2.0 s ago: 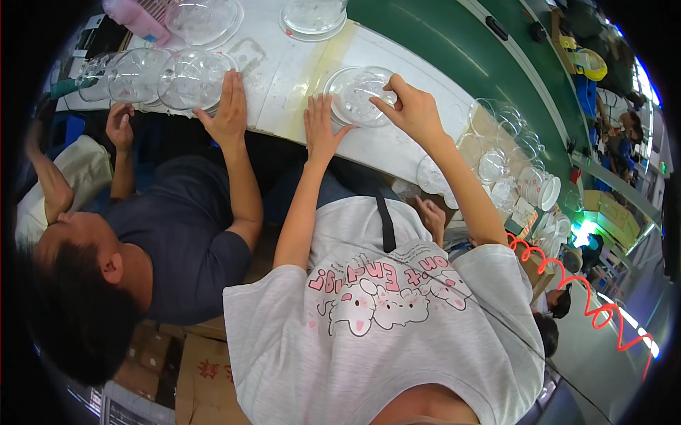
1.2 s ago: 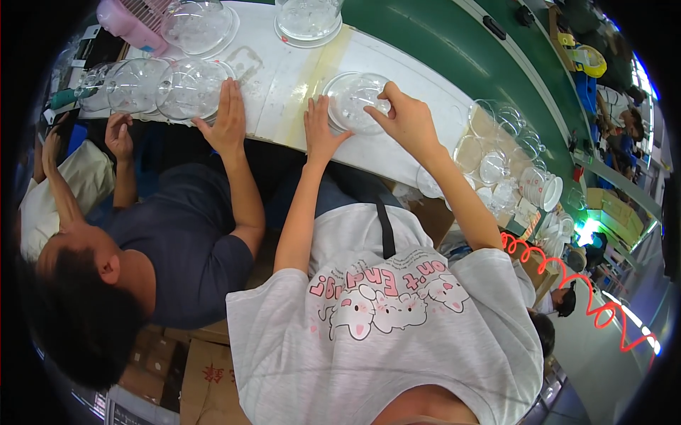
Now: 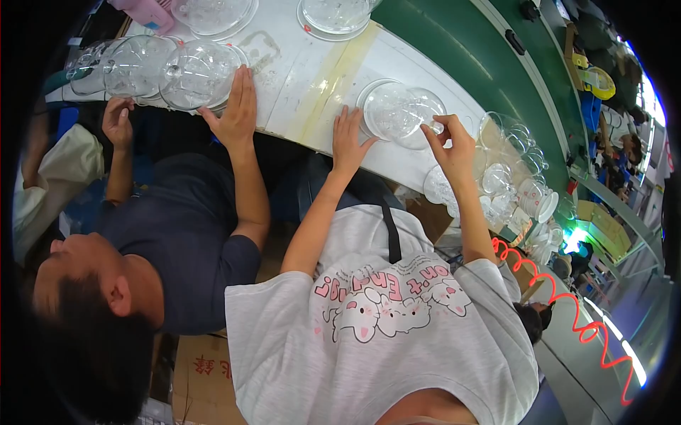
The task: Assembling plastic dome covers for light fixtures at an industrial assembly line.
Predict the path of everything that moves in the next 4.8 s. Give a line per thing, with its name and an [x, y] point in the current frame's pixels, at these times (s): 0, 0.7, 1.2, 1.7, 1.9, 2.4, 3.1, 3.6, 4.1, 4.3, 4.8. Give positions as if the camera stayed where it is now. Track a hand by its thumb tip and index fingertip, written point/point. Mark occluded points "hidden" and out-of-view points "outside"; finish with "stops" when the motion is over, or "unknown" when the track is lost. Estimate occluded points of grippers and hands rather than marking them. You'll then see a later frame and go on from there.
clear dome fixture with white base: [402, 113] [401, 114] [402, 113] [395, 109] [362, 100] [308, 69] stops
white plastic base ring: hidden hidden hidden hidden [550, 210] [550, 210] [542, 205] [562, 217] [445, 123] [383, 124] [399, 127]
left hand: [377, 138]/[361, 111] [377, 137]/[361, 110] [384, 141]/[364, 104] [377, 135]/[354, 97] [348, 125]/[319, 91] [306, 114]/[271, 97] [310, 145]/[303, 127] [350, 136]/[347, 118] [424, 123]/[418, 107] [372, 108]/[371, 89] [385, 151]/[383, 105]
right hand: [424, 127]/[436, 122] [422, 126]/[434, 120] [420, 122]/[432, 115] [442, 149]/[460, 137] [474, 180]/[484, 175] [482, 206]/[487, 203] [535, 201]/[539, 202] [557, 223]/[557, 225] [463, 181]/[461, 169] [452, 209]/[462, 194] [454, 183]/[459, 174]

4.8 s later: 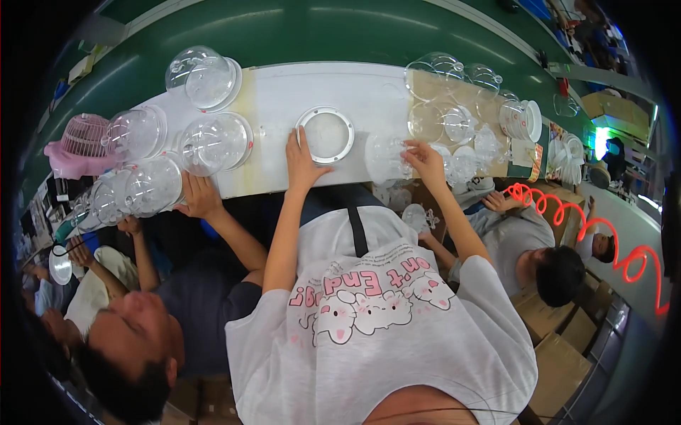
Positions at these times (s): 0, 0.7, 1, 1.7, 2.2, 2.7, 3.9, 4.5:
clear ornamental lamp insert: [388, 157] [338, 138] [334, 158] [328, 138] stops
clear plastic dome cover: [433, 78] [433, 78] [433, 78] [433, 78] [433, 78] [433, 78] [380, 115] [333, 139]
left hand: [329, 161]/[298, 127] [315, 148]/[320, 134] [301, 135]/[328, 137] [330, 168]/[295, 137] [332, 166]/[304, 134] [328, 168]/[306, 136] [328, 166]/[296, 137] unknown
right hand: [404, 155]/[405, 143] [357, 145]/[356, 126] [358, 164]/[338, 144] [350, 127]/[346, 120] [343, 128]/[339, 122] [345, 120]/[346, 104] [412, 117]/[426, 108] [343, 144]/[346, 132]

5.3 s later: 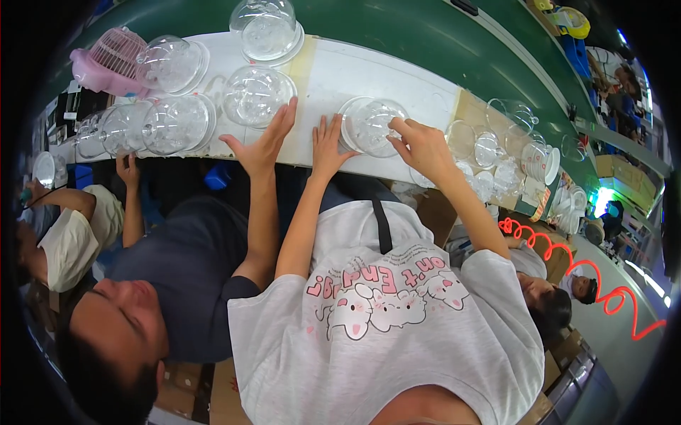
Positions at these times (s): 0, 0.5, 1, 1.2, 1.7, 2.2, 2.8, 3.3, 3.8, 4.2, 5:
white plastic base ring: [364, 125] [368, 125] [366, 122] [356, 121] [362, 127] [369, 128] [361, 124] [331, 97] stops
clear ornamental lamp insert: [369, 126] [369, 126] [369, 126] [369, 126] [358, 126] [367, 127] [358, 124] [328, 96] [336, 91] stops
clear plastic dome cover: [380, 127] [382, 126] [398, 130] [388, 129] [358, 125] [364, 126] [351, 122] [324, 92] [338, 88] stops
white plastic base ring: [551, 166] [551, 166] [551, 166] [551, 166] [551, 166] [551, 166] [551, 166] [551, 166] [551, 166] [549, 166] [471, 114]
left hand: [358, 153]/[340, 115] [355, 153]/[338, 115] [266, 129]/[286, 96] [221, 133]/[254, 87] [343, 149]/[332, 117] [349, 149]/[341, 120] [343, 149]/[327, 115] [323, 133]/[310, 122] [360, 132]/[358, 123] [364, 134]/[363, 126] [442, 115]/[435, 105]
right hand: [392, 138]/[395, 129] [386, 139]/[391, 128] [367, 136]/[378, 124] [359, 135]/[371, 122] [412, 163]/[422, 155] [402, 164]/[405, 158] [366, 144]/[375, 129] [346, 118]/[352, 105] [509, 172]/[513, 169] [537, 167]/[542, 167] [478, 169]/[477, 162]

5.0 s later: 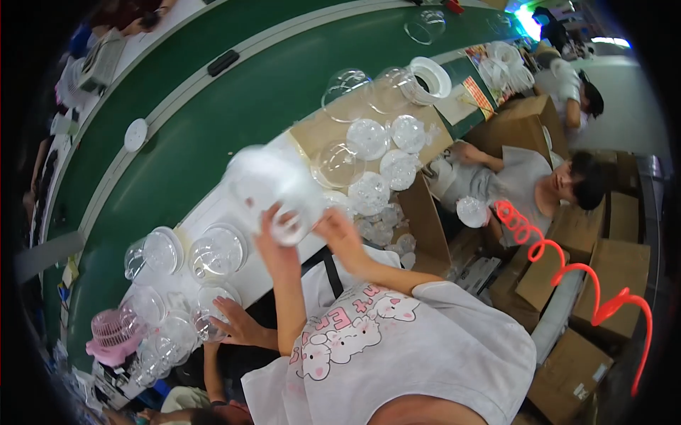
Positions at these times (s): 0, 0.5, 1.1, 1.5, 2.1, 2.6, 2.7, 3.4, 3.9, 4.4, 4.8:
white plastic base ring: [271, 191] [261, 212] [265, 214] stops
clear ornamental lamp insert: [367, 139] [367, 139] [388, 126] [337, 167] [294, 247] [268, 203] [268, 207] [263, 219] stops
clear plastic dome cover: [348, 95] [348, 95] [348, 95] [348, 95] [348, 95] [348, 95] [348, 95] [348, 95] [348, 95] [348, 95] [330, 99]
left hand: [258, 221]/[255, 208] [249, 224]/[230, 223] [271, 232]/[245, 227] [296, 239]/[289, 199] [268, 226]/[289, 215] [280, 236]/[255, 235] [287, 234]/[251, 236] unknown
right hand: [319, 226]/[315, 218] [394, 134]/[384, 126] [411, 117]/[406, 111] [389, 151]/[380, 144] [317, 236]/[283, 243] [286, 183]/[284, 171] [283, 189]/[280, 178] [265, 200]/[260, 196] [259, 202]/[255, 197] [339, 62]/[355, 48] [333, 69]/[345, 63]

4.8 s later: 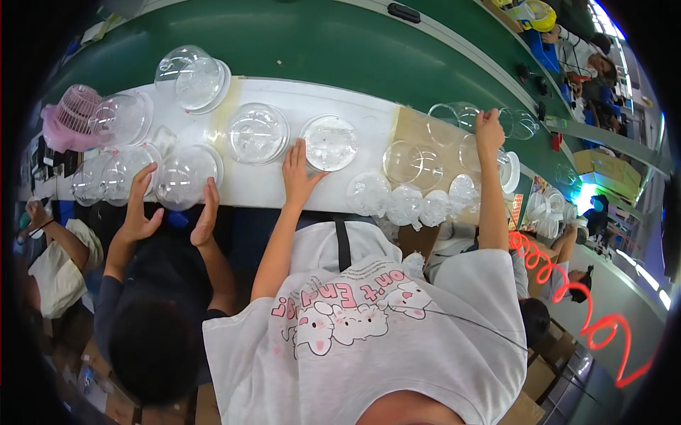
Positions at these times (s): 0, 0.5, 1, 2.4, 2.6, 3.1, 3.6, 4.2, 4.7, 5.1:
clear plastic dome cover: [454, 124] [370, 138] [335, 142] [336, 141] [336, 141] [337, 143] [337, 142] [339, 139] [336, 142] [335, 147]
right hand: [479, 111]/[487, 117] [381, 125]/[390, 130] [343, 130]/[352, 132] [340, 142]/[356, 130] [340, 144]/[356, 131] [341, 146]/[357, 136] [342, 145]/[357, 134] [346, 137]/[364, 129] [340, 145]/[358, 137] [339, 149]/[356, 142]

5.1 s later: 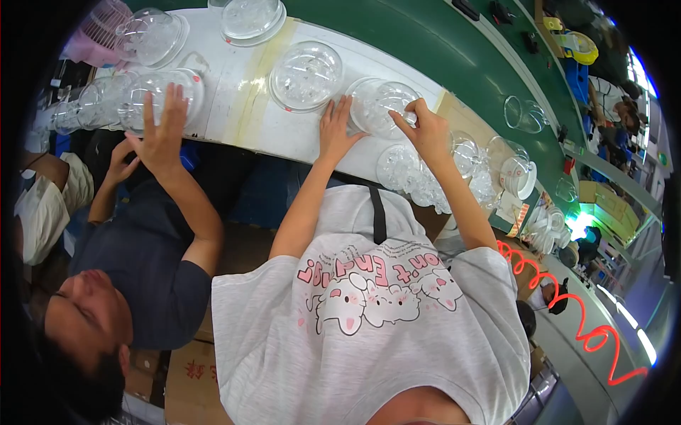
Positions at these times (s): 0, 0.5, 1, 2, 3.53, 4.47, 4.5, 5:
white plastic base ring: [305, 78] [305, 78] [302, 78] [244, 92] stops
clear ornamental lamp insert: [306, 75] [306, 75] [304, 76] [242, 91] stops
clear plastic dome cover: [308, 71] [308, 71] [306, 72] [237, 90] stops
white plastic base ring: [372, 105] [371, 104] [374, 105] [302, 66] stops
clear ornamental lamp insert: [379, 107] [379, 107] [381, 106] [297, 65] stops
clear plastic dome cover: [393, 109] [393, 108] [393, 109] [296, 61] stops
clear plastic dome cover: [525, 114] [525, 114] [525, 114] [525, 114] [438, 85] [422, 86] stops
white plastic base ring: [526, 180] [526, 180] [526, 180] [526, 180] [526, 180] [523, 182] [526, 183] [530, 154]
left hand: [367, 134]/[350, 97] [357, 133]/[343, 102] [312, 109]/[265, 84] [248, 132]/[223, 129] [315, 123]/[317, 117] [314, 128]/[316, 122] [315, 127]/[318, 121] [399, 125]/[398, 109]
right hand: [392, 114]/[411, 111] [388, 110]/[412, 101] [370, 134]/[413, 106] [313, 99]/[331, 56] [449, 87]/[462, 81] [511, 185]/[511, 187] [513, 186]/[514, 188] [530, 194]/[536, 184]

